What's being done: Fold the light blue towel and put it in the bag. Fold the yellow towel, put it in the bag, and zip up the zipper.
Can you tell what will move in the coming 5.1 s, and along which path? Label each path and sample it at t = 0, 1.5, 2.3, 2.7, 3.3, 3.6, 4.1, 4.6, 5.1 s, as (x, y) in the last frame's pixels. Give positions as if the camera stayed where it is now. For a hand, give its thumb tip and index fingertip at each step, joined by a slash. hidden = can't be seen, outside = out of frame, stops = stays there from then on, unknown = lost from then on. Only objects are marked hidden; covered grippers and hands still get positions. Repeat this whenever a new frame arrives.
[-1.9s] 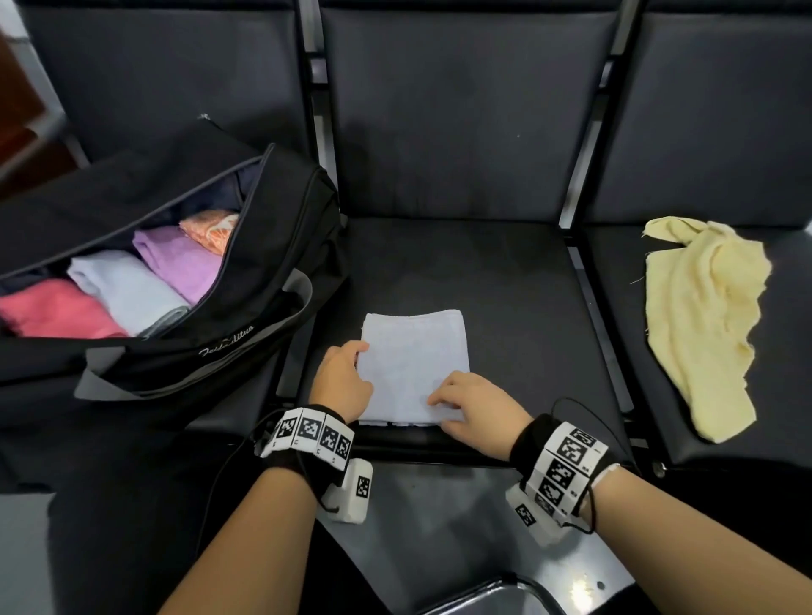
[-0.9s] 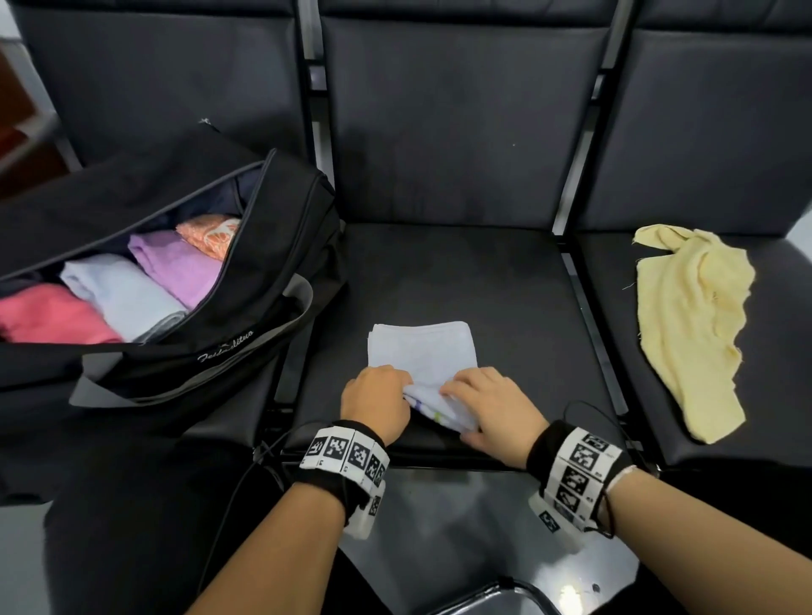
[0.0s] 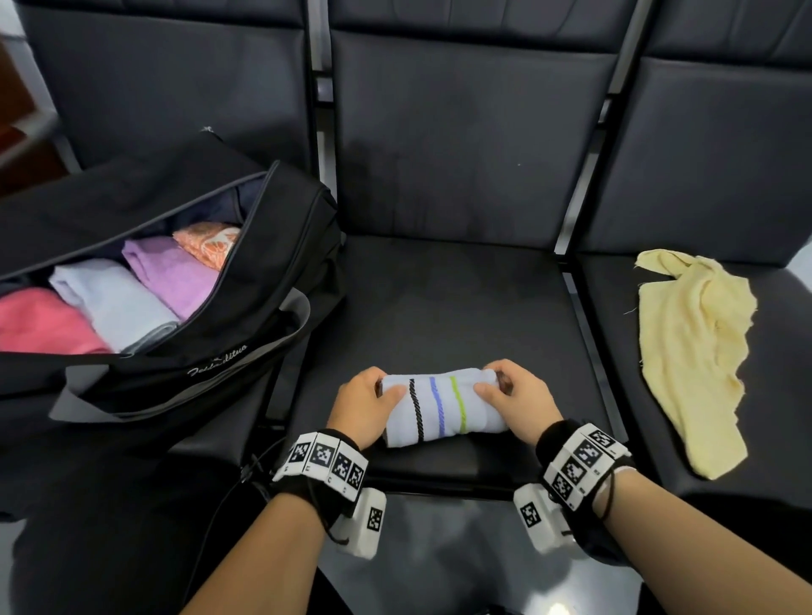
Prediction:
light blue striped towel: (440, 406) (348, 339) (51, 260) (16, 320) (42, 333) (37, 314) stops
black duffel bag: (157, 320) (157, 320) (170, 320) (176, 315) (175, 313) (146, 312) stops
left hand: (399, 385)/(390, 393) (341, 313)/(339, 280) outside outside outside (80, 279)/(95, 259) (480, 285)/(477, 259) (642, 387)/(649, 381) (620, 339)/(633, 334)
right hand: (479, 385)/(481, 377) (354, 351)/(352, 299) (39, 260)/(55, 231) (15, 323)/(7, 312) (42, 356)/(33, 321) (174, 279)/(159, 251) (598, 311)/(592, 285) (696, 386)/(671, 361) (683, 364)/(673, 314)

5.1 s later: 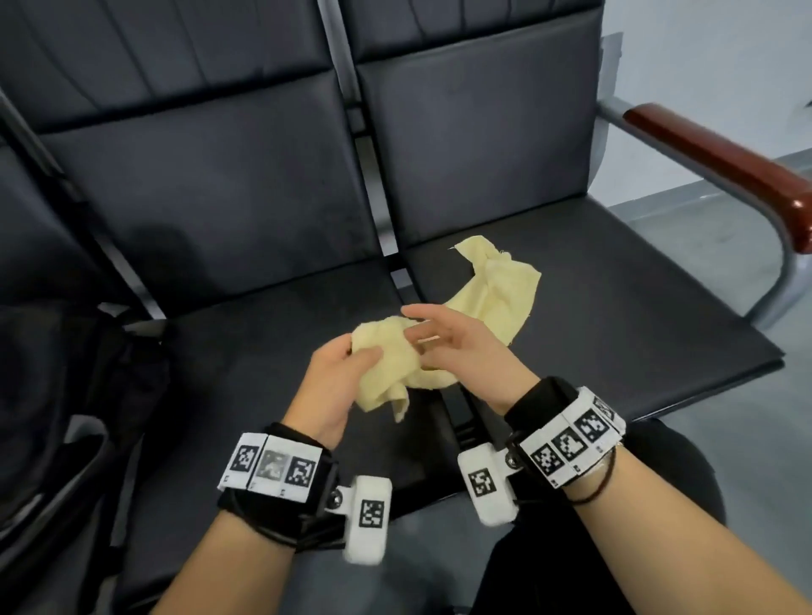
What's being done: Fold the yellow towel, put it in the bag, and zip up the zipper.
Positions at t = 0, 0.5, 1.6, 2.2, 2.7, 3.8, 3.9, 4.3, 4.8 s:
yellow towel: (459, 317) (270, 446) (233, 454) (223, 458) (195, 476) (224, 484) (217, 479) (183, 459) (145, 448)
left hand: (376, 350)/(389, 339) (167, 430)/(195, 424) (111, 483)/(132, 462) (99, 497)/(94, 488) outside (197, 459)/(190, 462) (164, 452)/(161, 454) outside outside
right hand: (424, 356)/(403, 312) (207, 417)/(187, 422) (213, 401)/(212, 418) (221, 392)/(220, 410) (235, 428)/(229, 441) (171, 466)/(169, 470) (192, 480)/(192, 470) (293, 424)/(295, 434) (238, 393)/(206, 388)

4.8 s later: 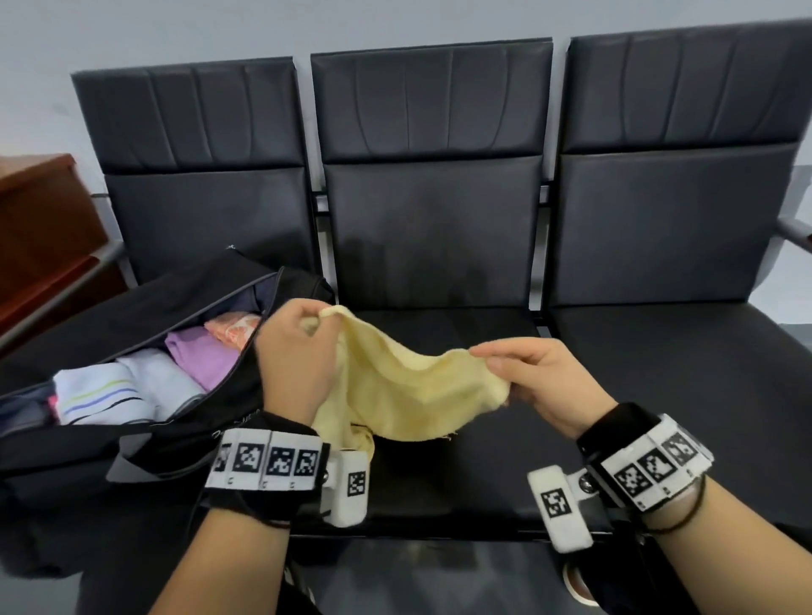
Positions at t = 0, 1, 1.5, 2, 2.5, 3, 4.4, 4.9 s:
yellow towel: (396, 387) (421, 437) (408, 428) (373, 408) (383, 369) (403, 357) (437, 461) (436, 445)
left hand: (332, 315)/(334, 317) (420, 381)/(434, 363) (386, 363)/(404, 354) (296, 330)/(310, 320) (233, 311)/(249, 294) (219, 301)/(222, 273) (309, 443)/(316, 441) (323, 402)/(334, 398)
right hand: (486, 365)/(470, 353) (417, 373)/(423, 377) (422, 406)/(432, 410) (486, 426)/(492, 424) (519, 308)/(522, 309) (564, 278)/(563, 256) (555, 414)/(556, 420) (537, 386)/(538, 390)

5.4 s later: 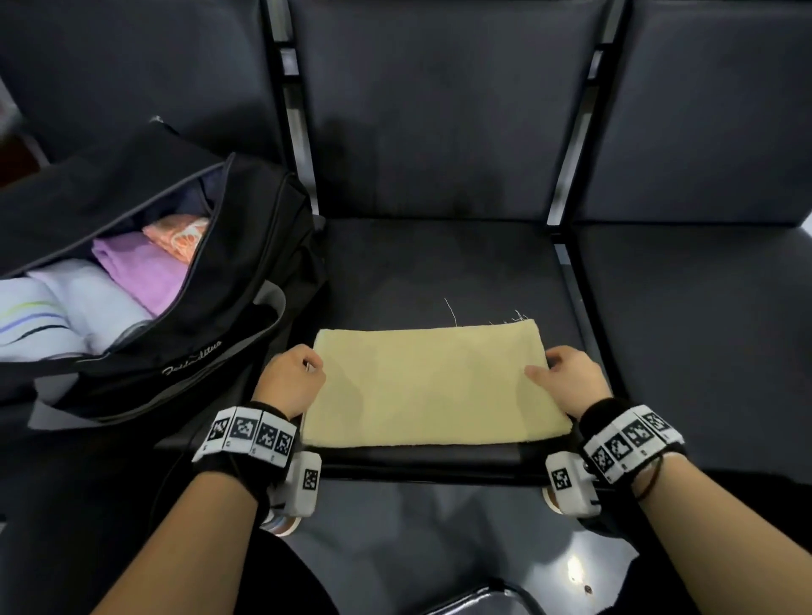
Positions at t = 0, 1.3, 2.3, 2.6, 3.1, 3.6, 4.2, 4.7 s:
yellow towel: (429, 387) (390, 396) (383, 373) (386, 373) (411, 384) (415, 393) (409, 402) (332, 343)
left hand: (314, 374)/(320, 369) (353, 395)/(368, 366) (376, 409)/(383, 395) (356, 401)/(369, 399) (362, 388)/(361, 379) (366, 373)/(361, 374) (401, 401)/(401, 328) (343, 324)/(347, 302)
right hand: (528, 369)/(539, 366) (436, 398)/(423, 377) (435, 412)/(411, 387) (440, 421)/(411, 391) (458, 374)/(464, 363) (452, 381)/(460, 349) (438, 383)/(437, 364) (345, 292)/(358, 235)

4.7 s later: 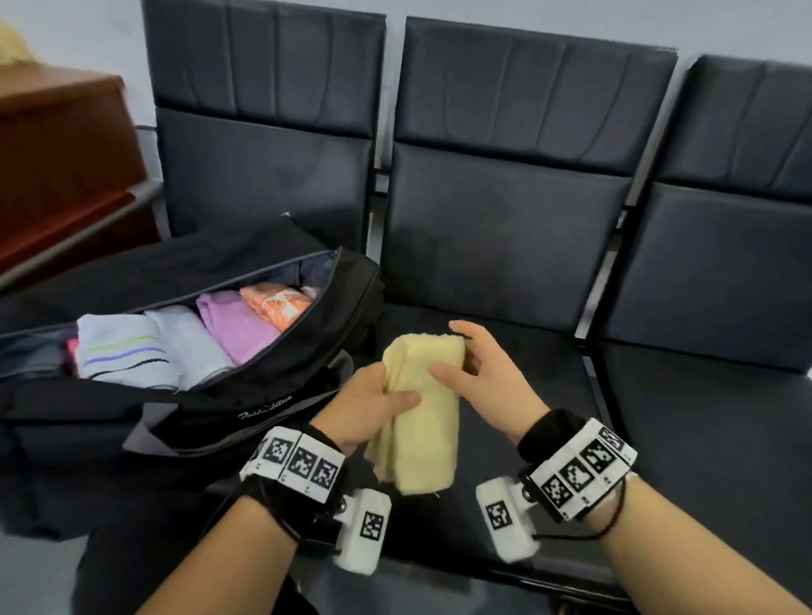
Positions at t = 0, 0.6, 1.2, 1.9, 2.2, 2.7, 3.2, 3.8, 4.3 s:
yellow towel: (421, 411) (216, 307) (231, 296) (128, 289) stops
black duffel bag: (188, 370) (188, 370) (188, 370) (210, 356) (215, 360) (196, 355) (192, 345) (193, 344) (186, 337)
left hand: (415, 397)/(419, 378) (238, 318)/(242, 326) (253, 310)/(230, 299) (8, 388)/(8, 375) (16, 392)/(18, 407) (13, 370)/(1, 377) (67, 343)/(58, 335) (49, 355)/(63, 345) outside
right hand: (429, 370)/(442, 326) (256, 320)/(261, 296) (275, 321)/(282, 307) (92, 387)/(94, 376) (88, 402)/(101, 402) (126, 396)/(145, 388) (64, 353)/(93, 343) (63, 346)/(75, 361) (35, 309)/(35, 315)

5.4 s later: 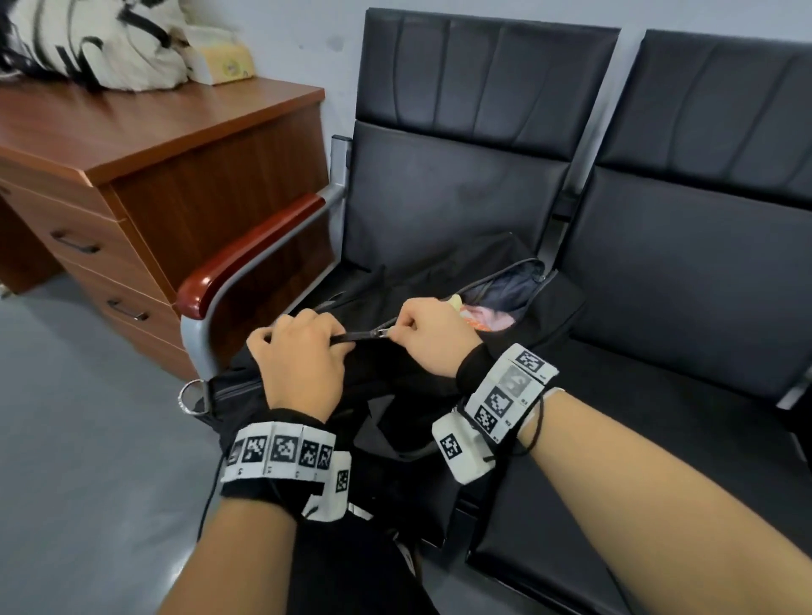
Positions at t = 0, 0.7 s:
left hand: (347, 340)/(343, 338) (485, 311)/(474, 300)
right hand: (390, 329)/(405, 337) (502, 295)/(514, 306)

